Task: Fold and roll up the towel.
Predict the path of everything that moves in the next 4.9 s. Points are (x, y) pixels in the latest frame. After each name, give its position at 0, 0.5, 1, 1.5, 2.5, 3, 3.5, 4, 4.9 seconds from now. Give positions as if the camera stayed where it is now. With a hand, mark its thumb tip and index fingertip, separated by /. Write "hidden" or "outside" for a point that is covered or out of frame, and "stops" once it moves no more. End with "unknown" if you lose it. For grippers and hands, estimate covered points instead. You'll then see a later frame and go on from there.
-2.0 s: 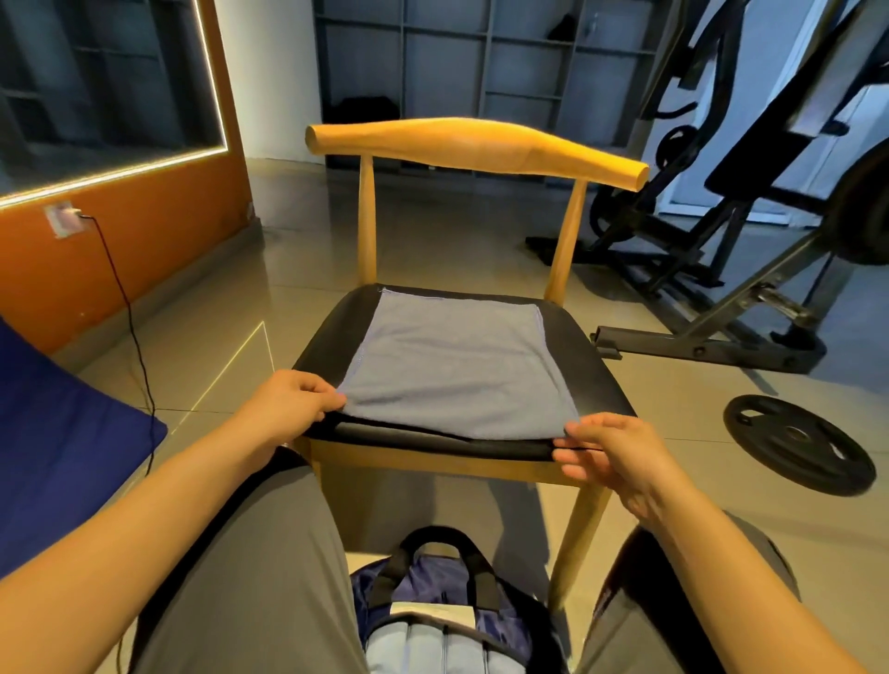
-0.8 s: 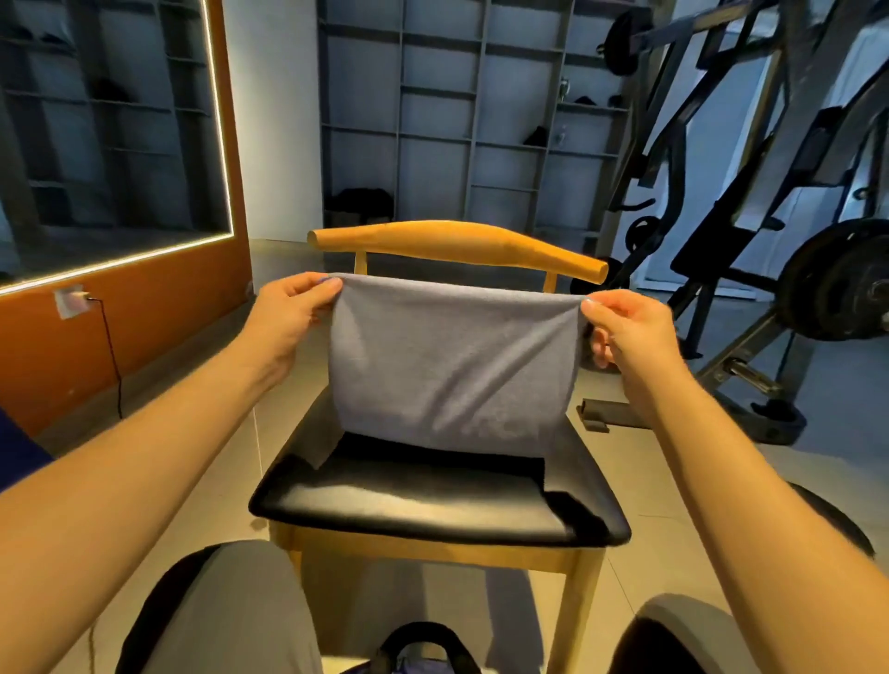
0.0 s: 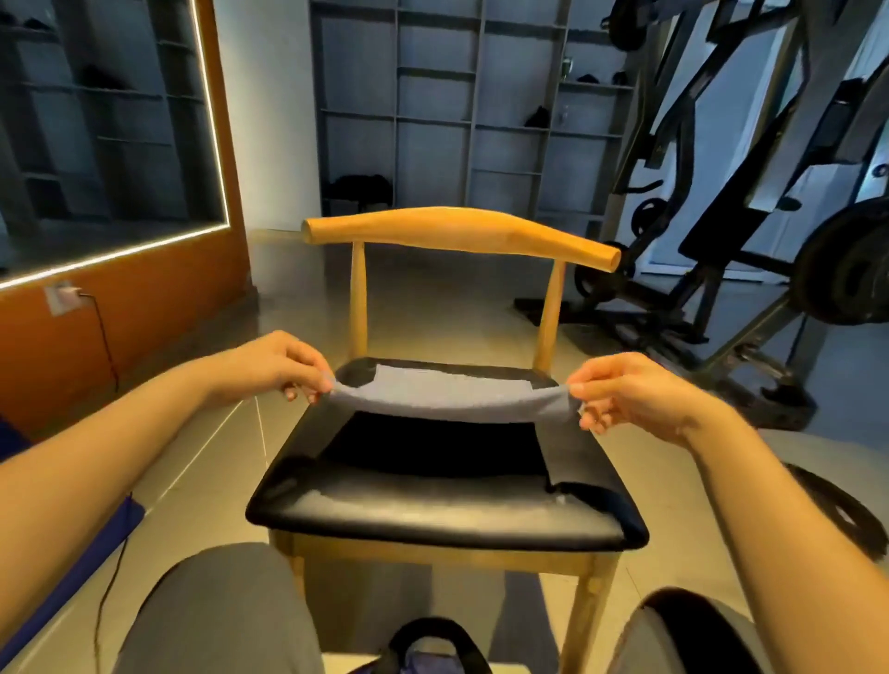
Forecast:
light blue towel: (453, 396) (449, 445) (447, 430) (448, 434) (457, 429) (463, 415) (465, 420) (474, 425) (475, 435)
left hand: (330, 386)/(333, 396) (352, 400)/(340, 409) (372, 373)/(374, 380) (371, 379)/(366, 391) (430, 359)/(430, 336) (495, 487)/(470, 458) (455, 487)/(467, 462) (454, 494)/(448, 467) (432, 466)/(420, 485)
right hand: (572, 396)/(569, 400) (565, 422)/(560, 427) (535, 388)/(534, 397) (530, 399)/(532, 410) (509, 446)/(514, 451) (529, 439)/(519, 435) (532, 447)/(515, 427) (525, 424)/(525, 441) (528, 461)/(542, 473)

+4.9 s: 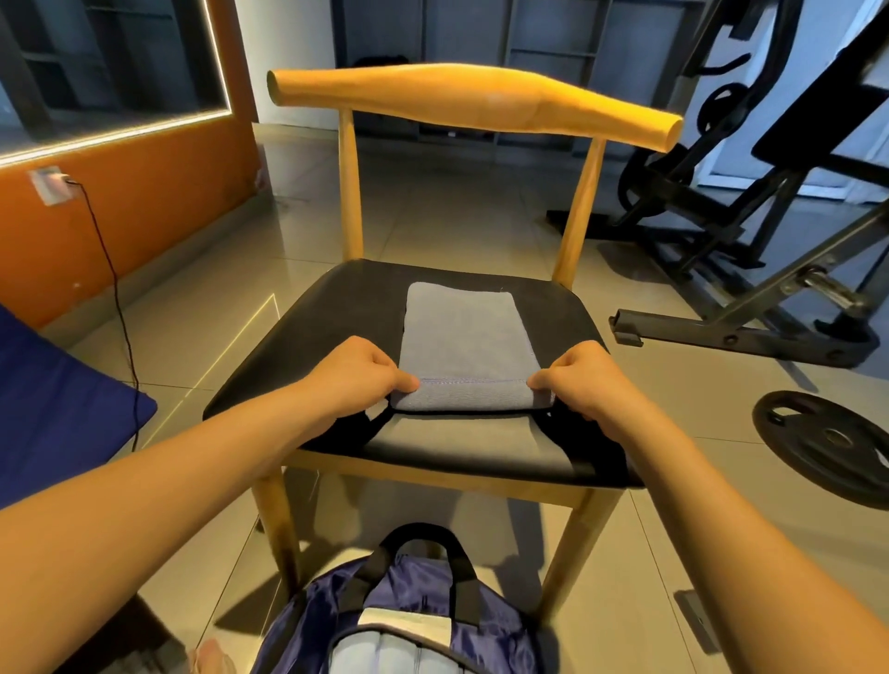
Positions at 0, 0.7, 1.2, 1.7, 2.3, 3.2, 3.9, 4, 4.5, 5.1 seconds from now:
light blue towel: (468, 349) (464, 346) (467, 355) (466, 356) (463, 356) (470, 371) (468, 353) (472, 349) (467, 352) (458, 425)
left hand: (414, 381)/(400, 400) (418, 378)/(415, 383) (415, 369)/(412, 371) (409, 360)/(397, 382) (419, 354)/(416, 356) (436, 361)/(426, 354) (438, 318)/(436, 332) (448, 314)/(454, 322) (464, 350)/(440, 353) (449, 352)/(432, 376)
right hand: (529, 382)/(544, 396) (519, 392)/(521, 386) (517, 376)/(523, 378) (522, 376)/(527, 394) (509, 377)/(515, 368) (509, 376)/(522, 375) (499, 356)/(500, 339) (503, 345)/(500, 339) (510, 333)/(501, 345) (490, 362)/(492, 389)

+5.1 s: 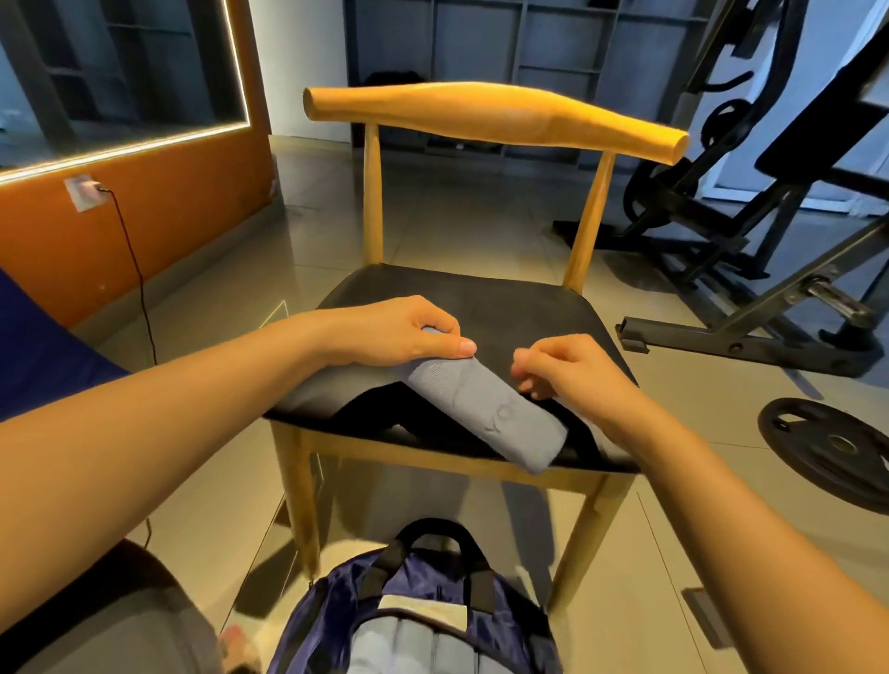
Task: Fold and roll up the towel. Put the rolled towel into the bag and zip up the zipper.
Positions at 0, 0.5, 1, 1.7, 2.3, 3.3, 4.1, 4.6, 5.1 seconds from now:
light blue towel: (483, 409) (430, 607) outside outside outside outside hidden hidden hidden
navy blue duffel bag: (417, 616) (417, 616) (417, 616) outside outside outside outside outside outside
left hand: (476, 342)/(458, 364) (449, 503)/(409, 524) (421, 581)/(409, 580) (438, 599)/(422, 604) outside/(427, 629) (450, 667)/(434, 634) (572, 673)/(543, 671) (557, 663)/(553, 661) (451, 635)/(441, 632)
right hand: (512, 352)/(513, 378) (425, 573)/(413, 564) outside (439, 666)/(453, 664) outside outside outside outside outside

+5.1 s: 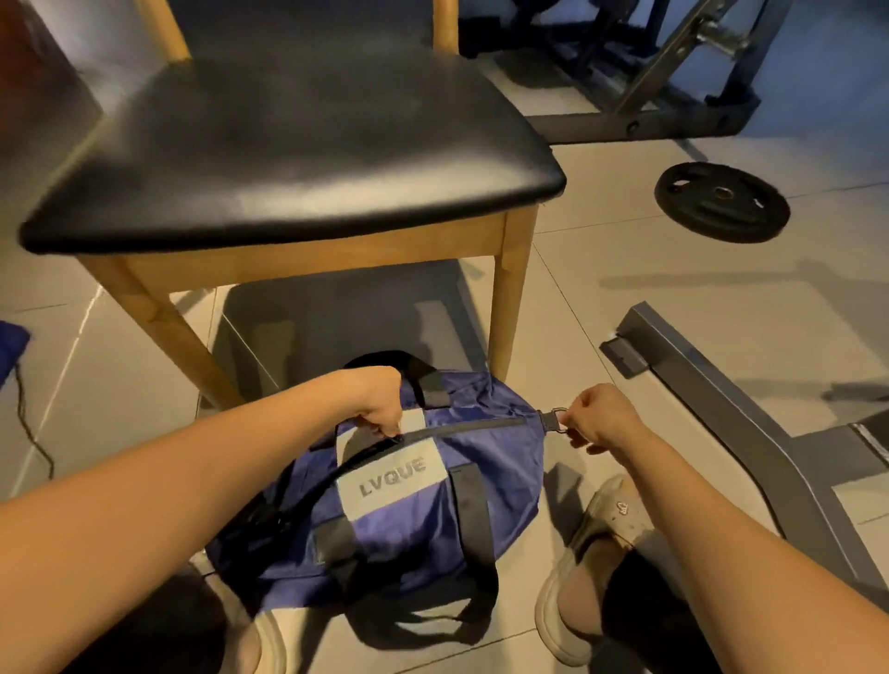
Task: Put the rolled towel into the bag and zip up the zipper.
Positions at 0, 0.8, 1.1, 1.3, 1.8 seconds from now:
navy blue duffel bag: (386, 489) (381, 494) (378, 501) (377, 507) (374, 519)
left hand: (396, 430)/(383, 428) (300, 457)/(282, 466) (245, 471)/(233, 472) (218, 472)/(205, 474) (206, 491)/(200, 483)
right hand: (560, 416)/(567, 426) (439, 435)/(448, 441) (441, 439)/(451, 445) (441, 437)/(448, 438) (446, 451)/(458, 452)

